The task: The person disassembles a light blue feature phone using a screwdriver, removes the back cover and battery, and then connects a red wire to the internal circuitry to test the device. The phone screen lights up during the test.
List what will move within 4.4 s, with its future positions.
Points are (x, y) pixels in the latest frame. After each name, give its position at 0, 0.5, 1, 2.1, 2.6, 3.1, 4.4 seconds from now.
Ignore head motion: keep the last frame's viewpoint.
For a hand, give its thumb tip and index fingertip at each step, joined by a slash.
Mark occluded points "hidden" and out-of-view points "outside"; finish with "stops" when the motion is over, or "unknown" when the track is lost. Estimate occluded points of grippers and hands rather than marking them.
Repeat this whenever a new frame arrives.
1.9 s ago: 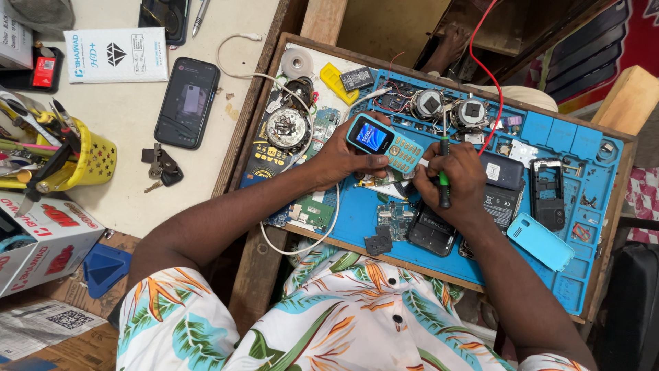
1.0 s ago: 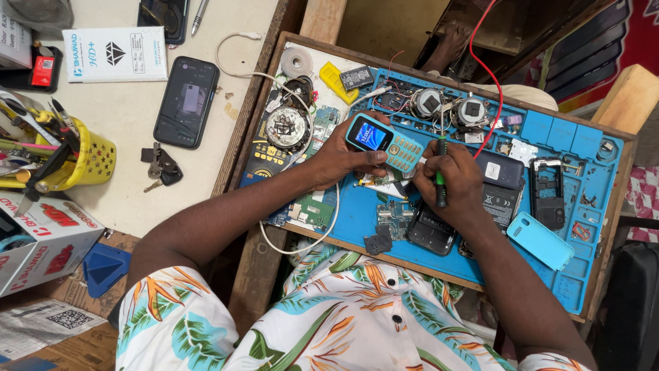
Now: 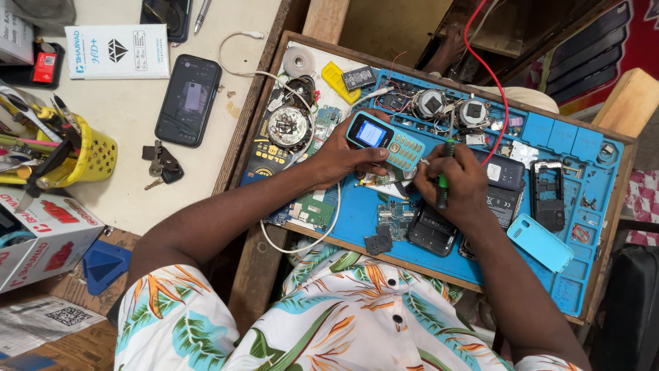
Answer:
light blue feature phone: (386, 141) (386, 142) (388, 142) (402, 143) (403, 138) outside outside
green and black screwdriver: (445, 174) (443, 173) (444, 171) (461, 164) (463, 160) (452, 146) (434, 139)
red cable: (497, 82) (494, 81) (494, 81) (496, 81) (499, 76) (492, 39) (495, 23)
small green phone circuit board: (379, 179) (379, 179) (379, 179) (387, 176) (388, 171) (393, 146) (393, 132)
left hand: (385, 154)/(387, 123) (386, 157)/(386, 122) (389, 159)/(390, 126) (385, 162)/(392, 121) (385, 153)/(393, 115) outside outside
right hand: (418, 163)/(435, 166) (421, 167)/(435, 169) (401, 177)/(434, 165) (419, 165)/(447, 160) (418, 161)/(448, 155) (415, 141)/(440, 143) (407, 135)/(424, 135)

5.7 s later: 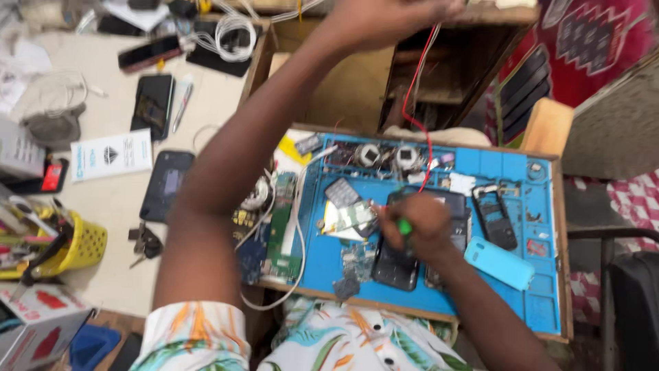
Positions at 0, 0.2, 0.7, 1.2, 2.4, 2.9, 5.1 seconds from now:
green and black screwdriver: (404, 225) (467, 210) (512, 242) (503, 235) (541, 202) (553, 205) (463, 221)
dark navy phone back cover: (448, 204) (448, 204) (448, 204) (448, 204) (482, 187) (492, 174) (419, 208)
red cable: (418, 125) (405, 129) stops
small green phone circuit board: (355, 215) (340, 213) stops
left hand: (433, 17)/(424, 7) (333, 170)/(345, 147) (305, 234)/(315, 200) (307, 214)/(317, 190) (308, 219)/(311, 197) (319, 230)/(322, 206) unknown
right hand: (378, 211)/(390, 215) (440, 199)/(445, 203) (470, 231)/(486, 232) (465, 251)/(482, 228) (503, 207)/(532, 214) (517, 204)/(547, 207) (436, 218)/(442, 209)

